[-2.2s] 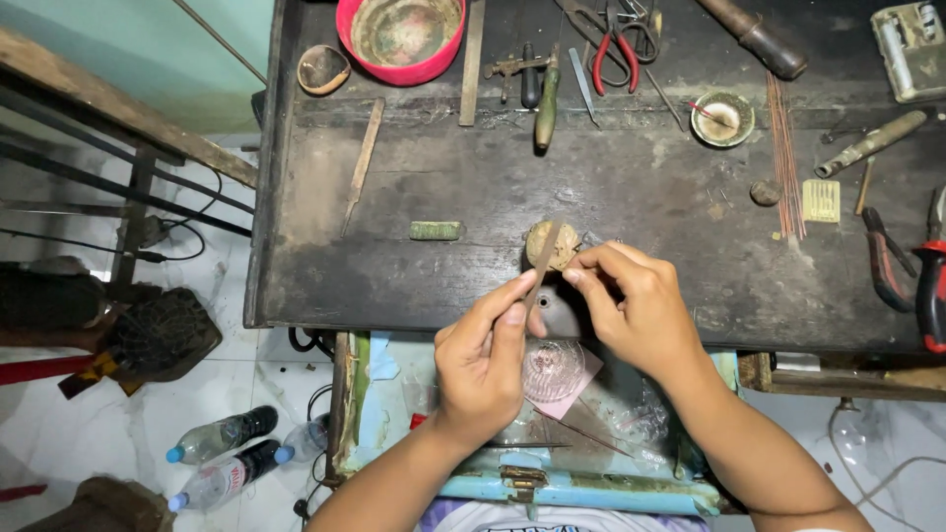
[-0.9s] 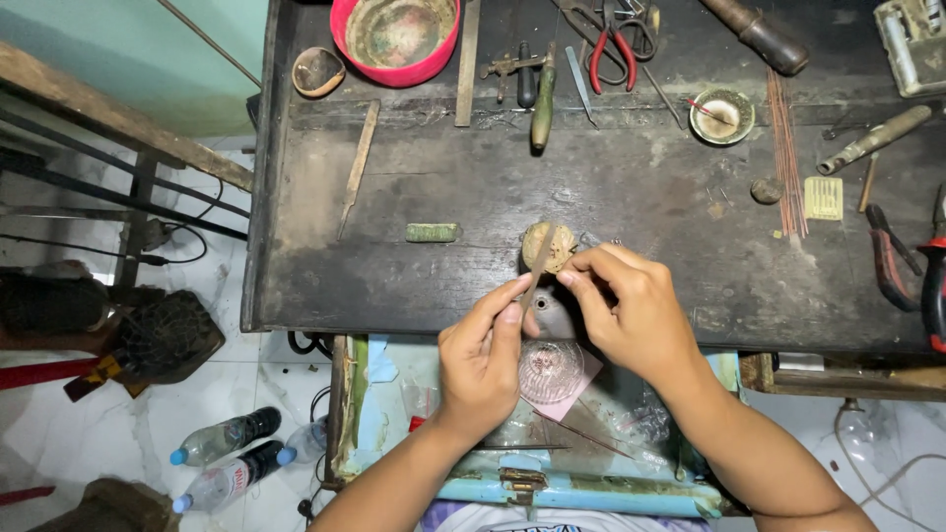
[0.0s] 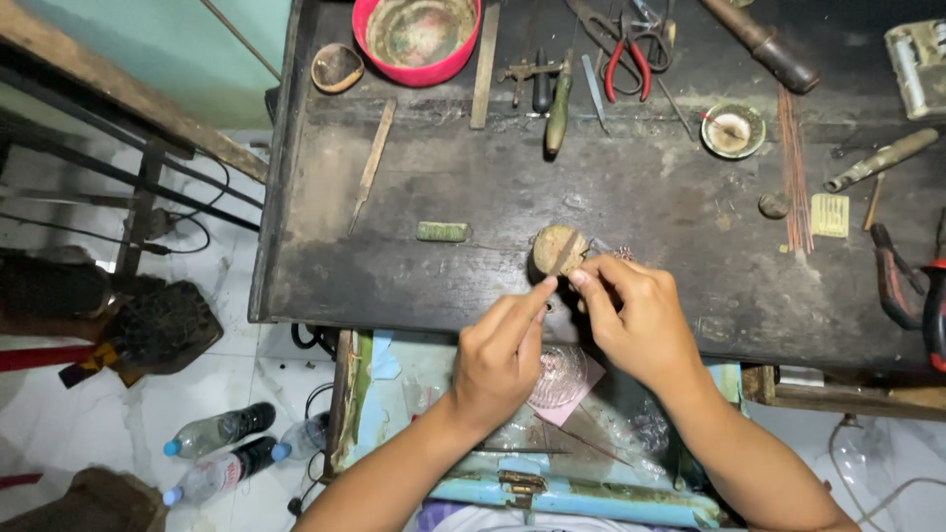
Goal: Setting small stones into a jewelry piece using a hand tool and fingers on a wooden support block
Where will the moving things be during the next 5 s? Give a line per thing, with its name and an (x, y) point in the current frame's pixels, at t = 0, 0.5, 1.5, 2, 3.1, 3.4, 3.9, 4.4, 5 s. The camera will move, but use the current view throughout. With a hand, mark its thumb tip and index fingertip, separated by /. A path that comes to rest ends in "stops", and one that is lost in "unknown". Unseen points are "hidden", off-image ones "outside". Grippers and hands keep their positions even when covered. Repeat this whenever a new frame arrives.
flat metal hand file: (556, 270) (535, 268) (536, 305) (541, 298) (551, 288) (558, 318) (553, 299) (529, 279) (531, 280)
thin metal holding pin: (578, 272) (580, 267) (583, 282) (583, 284) hidden hidden (657, 254) (656, 271) (651, 275)
left hand: (533, 312)/(556, 284) (521, 288)/(541, 257) (515, 333)/(531, 306) (521, 330)/(535, 300) (558, 332)/(562, 325) (566, 356)/(562, 347) (552, 341)/(565, 339) (531, 317)/(548, 318) (535, 320)/(550, 321)
right hand: (578, 274)/(574, 285) (579, 269)/(574, 288) (575, 287)/(583, 296) (573, 288)/(583, 296) (572, 330)/(577, 337) (656, 255)/(648, 260) (659, 257)/(648, 248) (658, 275)/(651, 264) (657, 278)/(647, 267)

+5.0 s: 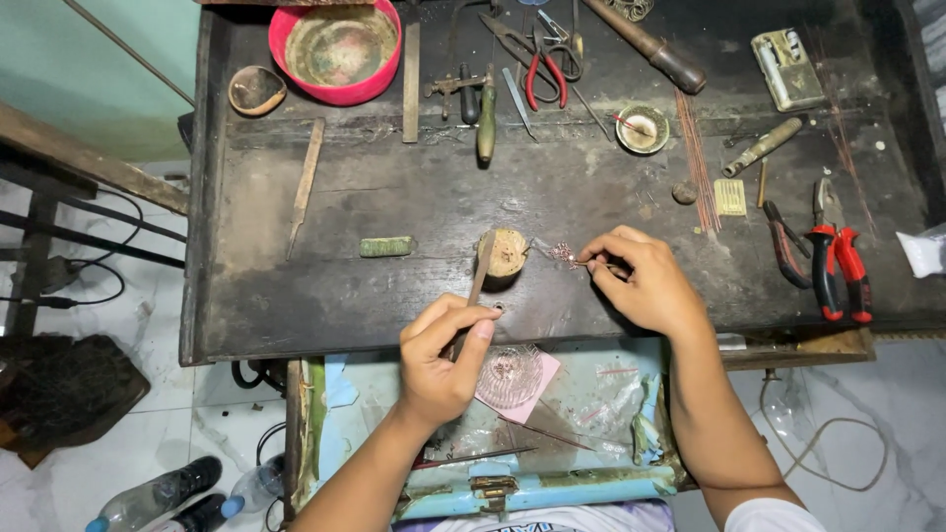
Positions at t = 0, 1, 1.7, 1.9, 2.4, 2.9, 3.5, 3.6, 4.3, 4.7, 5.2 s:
flat metal hand file: (477, 281) (465, 283) (472, 283) (475, 282) (478, 279) (472, 283) (478, 301) (481, 303) (488, 306) (490, 304) (492, 295)
thin metal holding pin: (588, 265) (507, 315) (513, 314) (510, 315) (508, 317) (508, 312) (519, 274) stops
left hand: (486, 319)/(500, 318) (486, 314)/(494, 311) (493, 311)/(500, 309) (493, 313)/(500, 309) (490, 310)/(498, 309) (488, 309)/(497, 303) (461, 327)/(474, 302) (462, 331)/(476, 306) (472, 344)/(482, 315) (476, 343)/(484, 311) (478, 332)/(488, 302)
right hand: (594, 267)/(584, 258) (514, 314)/(501, 309) (514, 317)/(512, 313) (514, 317)/(512, 313) (514, 317)/(510, 317) (509, 312)/(505, 308) (522, 279)/(510, 271) stops

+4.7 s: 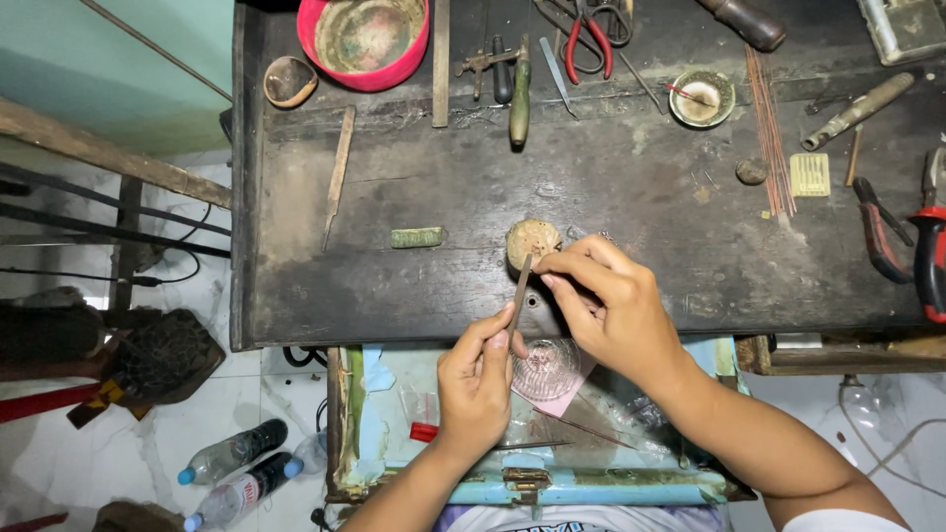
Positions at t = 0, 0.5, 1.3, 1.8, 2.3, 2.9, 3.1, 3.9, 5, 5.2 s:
flat metal hand file: (519, 300) (521, 291) (518, 298) (525, 274) (525, 270) (516, 278) (527, 291) (527, 271) (503, 275) (505, 278)
left hand: (504, 340)/(513, 307) (505, 330)/(517, 298) (503, 337)/(514, 306) (507, 306)/(525, 278) (509, 296)/(527, 267) (498, 315)/(514, 284) (509, 329)/(522, 294) (507, 295)/(529, 268) (503, 295)/(506, 255) (529, 322)/(528, 304)
right hand: (551, 276)/(538, 269) (550, 277)/(539, 270) (551, 277)/(538, 270) (551, 277)/(537, 273) (550, 275)/(536, 271) (552, 272)/(554, 274) (552, 272)/(558, 273) (553, 271)/(555, 275) (549, 272)/(553, 277) (536, 307)/(535, 317)

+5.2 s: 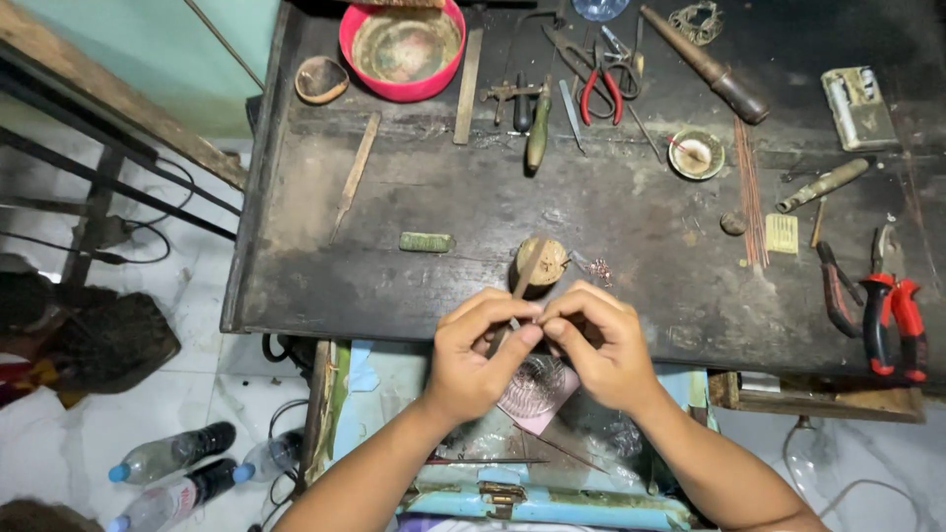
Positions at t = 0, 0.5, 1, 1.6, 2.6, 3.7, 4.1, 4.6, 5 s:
flat metal hand file: (522, 284) (509, 284) (500, 289) (515, 313) (534, 280) (531, 278) (537, 279) (546, 284) (556, 292)
thin metal holding pin: hidden (538, 341) (543, 326) (571, 302) (571, 300) (573, 301) (573, 301) (572, 335) (583, 353)
left hand: (540, 327)/(541, 309) (517, 340)/(521, 330) (513, 317)/(524, 298) (497, 341)/(511, 312) (519, 299)/(539, 270) (507, 307)/(529, 279) (515, 305)/(537, 276) (566, 330)/(574, 316) (569, 349)/(577, 338)
right hand: (545, 315)/(541, 325) (540, 346)/(534, 352) (543, 328)/(541, 325) (550, 293)/(552, 294) (554, 292)/(554, 295) (554, 291)/(555, 297) (552, 291)/(556, 296) (568, 328)/(564, 333) (582, 348)/(575, 348)

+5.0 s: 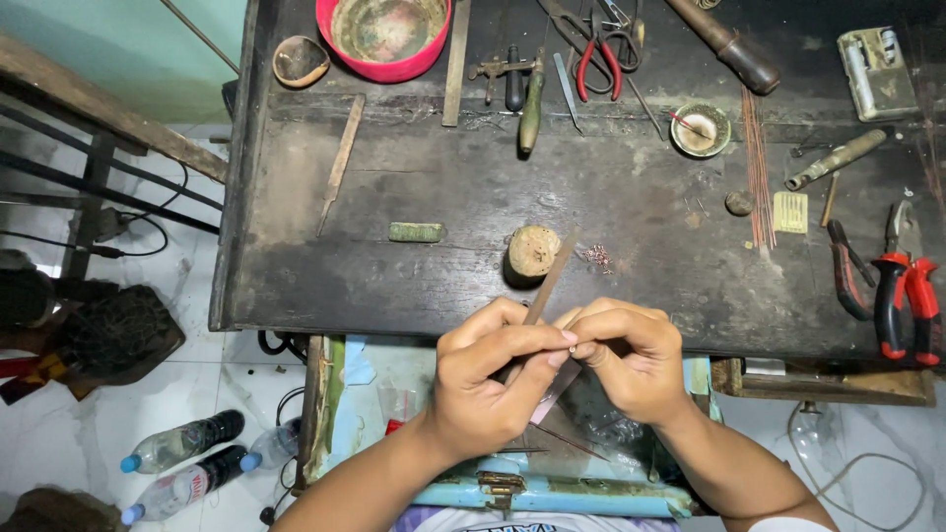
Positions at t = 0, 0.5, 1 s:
flat metal hand file: (545, 288) (542, 279) (530, 277)
thin metal holding pin: (576, 349) (573, 338) (568, 326)
left hand: (560, 347)/(568, 336) (558, 342)/(561, 324) (553, 331)/(557, 312)

